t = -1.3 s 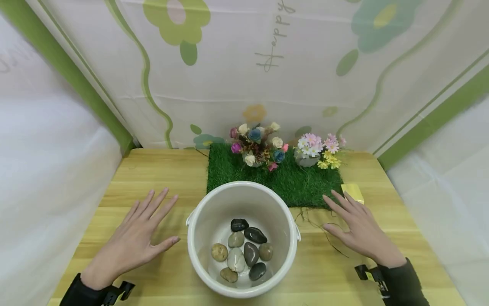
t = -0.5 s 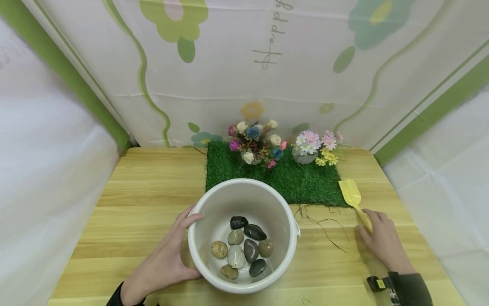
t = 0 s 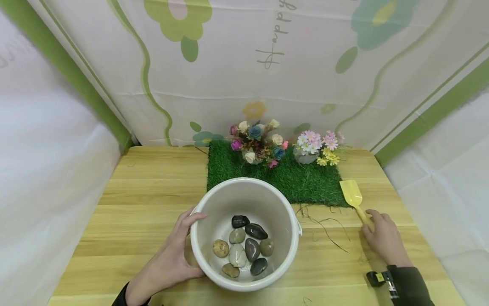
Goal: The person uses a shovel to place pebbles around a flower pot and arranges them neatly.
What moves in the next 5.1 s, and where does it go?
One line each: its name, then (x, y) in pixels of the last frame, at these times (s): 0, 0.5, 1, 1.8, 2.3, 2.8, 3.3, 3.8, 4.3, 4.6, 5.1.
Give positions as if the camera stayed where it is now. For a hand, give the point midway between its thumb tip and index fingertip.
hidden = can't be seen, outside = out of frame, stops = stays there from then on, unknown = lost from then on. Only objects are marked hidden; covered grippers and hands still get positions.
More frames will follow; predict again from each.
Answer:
yellow plastic shovel: (355, 203) (353, 195) (327, 179) (281, 193) (274, 196) (256, 210) (247, 224) (243, 231) (242, 230) (241, 231) (239, 237)
right hand: (370, 220) (372, 213) (352, 196) (302, 196) (287, 199) (268, 207) (255, 217) (249, 222) (248, 225) (249, 227) (249, 233)

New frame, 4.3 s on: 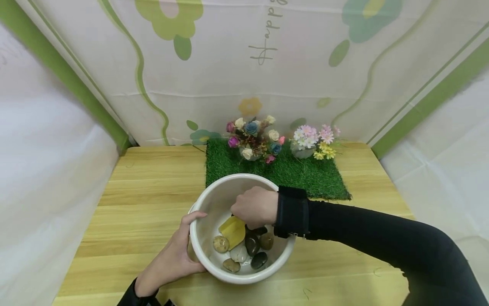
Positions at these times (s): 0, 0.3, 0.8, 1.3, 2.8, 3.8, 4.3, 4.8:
yellow plastic shovel: (238, 225) (238, 226) (236, 232) (235, 233) (239, 226) (247, 223) (258, 212) (289, 190)
round tan speckled pebble: (221, 244) (221, 244) (221, 249) (218, 250) (214, 242) (216, 239) (225, 224) (255, 194)
right hand: (247, 221) (248, 222) (248, 229) (248, 231) (257, 224) (261, 220) (274, 209) (311, 192)

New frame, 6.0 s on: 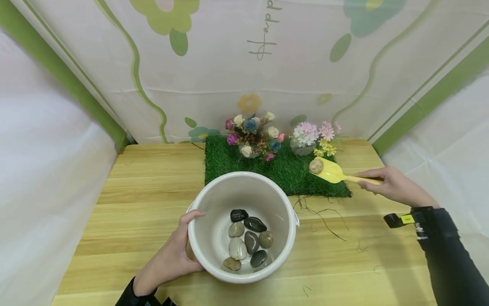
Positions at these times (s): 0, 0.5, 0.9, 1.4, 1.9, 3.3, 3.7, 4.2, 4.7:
yellow plastic shovel: (341, 176) (342, 176) (343, 176) (344, 174) (345, 173) (366, 147) (333, 149) (283, 167) (259, 184)
right hand: (361, 181) (360, 181) (358, 181) (357, 179) (358, 176) (390, 159) (359, 157) (305, 168) (273, 185)

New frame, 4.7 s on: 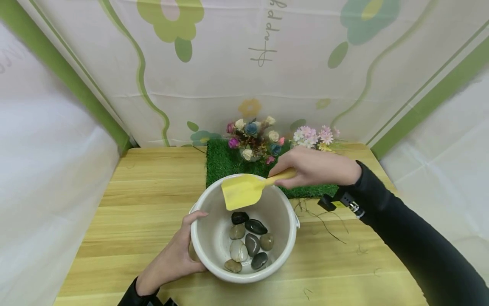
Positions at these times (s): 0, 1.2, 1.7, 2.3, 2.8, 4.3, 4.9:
yellow plastic shovel: (261, 185) (250, 218) (249, 231) (248, 229) (243, 229) (237, 230) (238, 229)
white oval pebble: (238, 251) (238, 251) (238, 251) (235, 250) (225, 249) (220, 249) (220, 248)
right hand: (273, 186) (257, 210) (254, 222) (255, 220) (251, 223) (246, 228) (245, 228)

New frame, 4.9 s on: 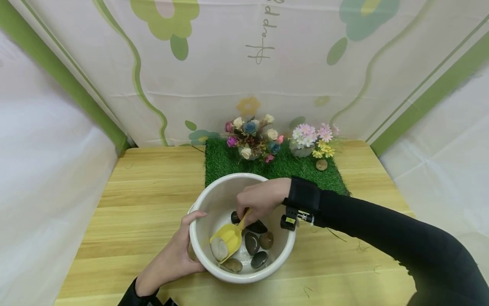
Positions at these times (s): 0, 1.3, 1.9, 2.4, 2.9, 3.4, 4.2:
yellow plastic shovel: (237, 229) (248, 219) (268, 204) (291, 184) (321, 165) (338, 167) (337, 176)
white oval pebble: (219, 249) (219, 238) (233, 216) (255, 188) (289, 161) (312, 158) (314, 170)
right hand: (244, 228) (259, 214) (285, 199) (313, 183) (346, 166) (360, 171) (351, 179)

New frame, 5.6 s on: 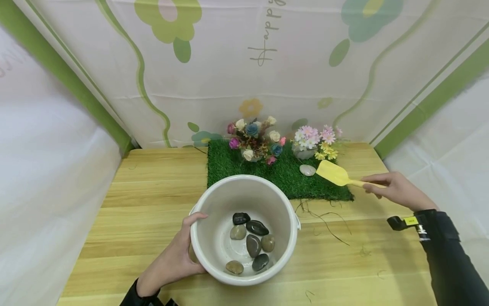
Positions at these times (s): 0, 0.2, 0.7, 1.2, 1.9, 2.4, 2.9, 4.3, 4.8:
yellow plastic shovel: (347, 179) (342, 176) (327, 168) (299, 164) (256, 189) (248, 206) hidden (244, 238) (243, 239)
right hand: (368, 185) (365, 181) (351, 170) (319, 164) (270, 184) (255, 203) unknown

